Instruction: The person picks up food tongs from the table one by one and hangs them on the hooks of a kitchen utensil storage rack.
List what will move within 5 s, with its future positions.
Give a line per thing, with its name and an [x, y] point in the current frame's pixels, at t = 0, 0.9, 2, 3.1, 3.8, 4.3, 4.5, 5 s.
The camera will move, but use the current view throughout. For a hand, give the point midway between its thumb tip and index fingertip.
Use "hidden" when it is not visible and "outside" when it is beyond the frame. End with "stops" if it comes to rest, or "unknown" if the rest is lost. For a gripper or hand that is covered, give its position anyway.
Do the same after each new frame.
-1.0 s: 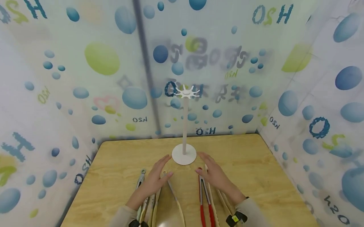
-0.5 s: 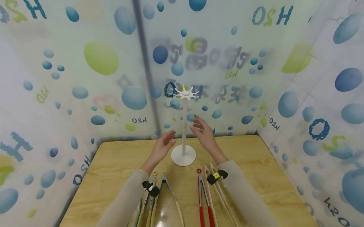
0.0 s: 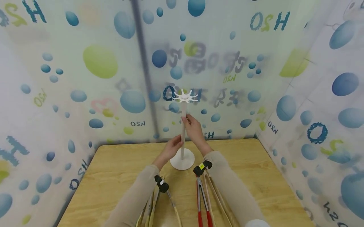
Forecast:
white utensil rack with hooks: [183, 134] [183, 137] [183, 145] [183, 151] stops
left hand: [180, 137] [181, 143] [182, 150] [181, 153] [179, 154] [146, 150] [140, 160] [134, 189]
right hand: [179, 117] [178, 122] [179, 129] [179, 134] [179, 133] [189, 114] [180, 114] [178, 115]

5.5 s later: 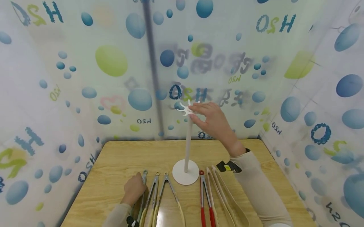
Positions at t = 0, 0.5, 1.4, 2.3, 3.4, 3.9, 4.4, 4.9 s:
pale green tongs: [138, 199] [141, 199] [145, 181] [156, 154] [174, 139] [178, 138] [180, 139] [184, 138]
left hand: [139, 184] [140, 185] [142, 157] [151, 133] [167, 123] [171, 124] [174, 125] [177, 125]

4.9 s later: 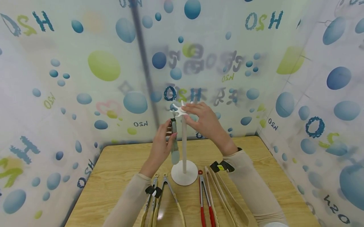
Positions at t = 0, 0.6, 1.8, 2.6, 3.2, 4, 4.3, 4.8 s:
closed yellow and steel tongs: [151, 202] [151, 202] [151, 202] [151, 202] [150, 203] [147, 192] [145, 174] [150, 157]
left hand: [171, 126] [172, 126] [152, 161] [151, 183] [153, 183] [149, 166] [146, 153] [148, 138]

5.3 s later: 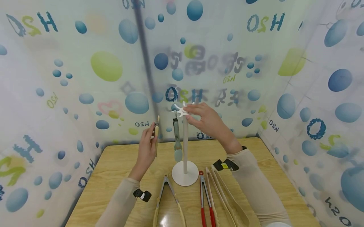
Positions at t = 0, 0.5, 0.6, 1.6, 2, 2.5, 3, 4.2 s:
closed yellow and steel tongs: [155, 143] [161, 129] [162, 129] [168, 126] [169, 127] [174, 130] stops
left hand: [153, 129] [158, 119] [159, 118] [166, 116] [168, 117] [171, 118] [171, 118] [164, 125]

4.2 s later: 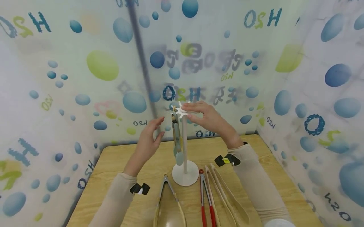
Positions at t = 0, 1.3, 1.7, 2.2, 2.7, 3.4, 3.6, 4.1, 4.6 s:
open yellow and steel tongs: [169, 205] [170, 206] [170, 207] [170, 206] [170, 206] [167, 199] [164, 192] [157, 171] [156, 161]
left hand: [161, 125] [169, 190] [169, 190] [169, 192] [168, 192] [163, 180] [160, 174] [154, 161] [154, 153]

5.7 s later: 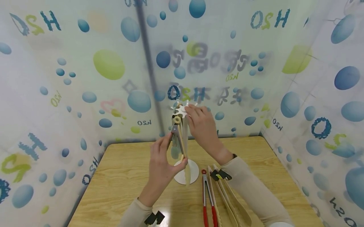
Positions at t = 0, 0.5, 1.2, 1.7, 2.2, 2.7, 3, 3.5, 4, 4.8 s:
open yellow and steel tongs: [176, 152] [178, 151] [179, 150] [181, 150] [182, 150] [183, 148] [183, 148] [184, 147] [184, 141] [184, 139]
left hand: [176, 146] [178, 146] [179, 145] [181, 145] [182, 145] [183, 144] [183, 143] [183, 142] [181, 141] [184, 116]
right hand: [183, 112] [185, 108] [185, 110] [185, 111] [185, 111] [185, 111] [185, 111] [186, 111] [189, 111] [211, 153]

